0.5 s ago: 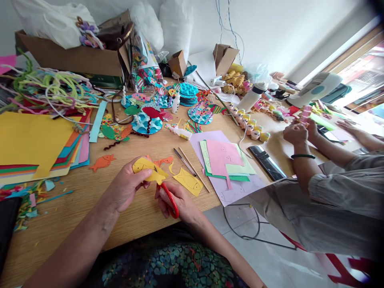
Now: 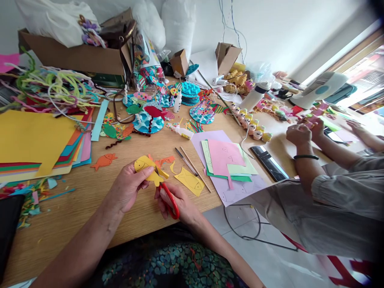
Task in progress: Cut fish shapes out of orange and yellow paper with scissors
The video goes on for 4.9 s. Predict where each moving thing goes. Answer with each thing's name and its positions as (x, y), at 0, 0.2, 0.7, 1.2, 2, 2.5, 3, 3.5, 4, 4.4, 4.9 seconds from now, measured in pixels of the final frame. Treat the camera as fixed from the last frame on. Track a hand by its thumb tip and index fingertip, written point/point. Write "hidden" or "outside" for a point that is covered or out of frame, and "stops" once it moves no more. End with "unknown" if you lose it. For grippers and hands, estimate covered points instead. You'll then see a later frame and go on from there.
red-handled scissors: (166, 192) (166, 193) (182, 202) (166, 195) (169, 195) (169, 194) (170, 194) (170, 195) (170, 199) stops
yellow paper fish: (149, 168) (150, 169) (142, 164) (145, 168) (152, 170) (152, 170) (152, 170) stops
left hand: (157, 168)/(151, 170) (159, 169)/(151, 172) (150, 164)/(144, 166) (154, 168)/(151, 169) (161, 171)/(157, 171) (161, 171)/(157, 172) (161, 171)/(158, 172) (161, 172)/(159, 171) (158, 176)/(159, 176) stops
right hand: (159, 188)/(155, 200) (158, 187)/(154, 199) (174, 199)/(177, 211) (158, 193)/(159, 206) (162, 190)/(159, 202) (161, 189)/(160, 201) (162, 189)/(162, 202) (161, 192)/(164, 204) (162, 192)/(170, 208) (163, 193)/(170, 207) (161, 195)/(166, 208)

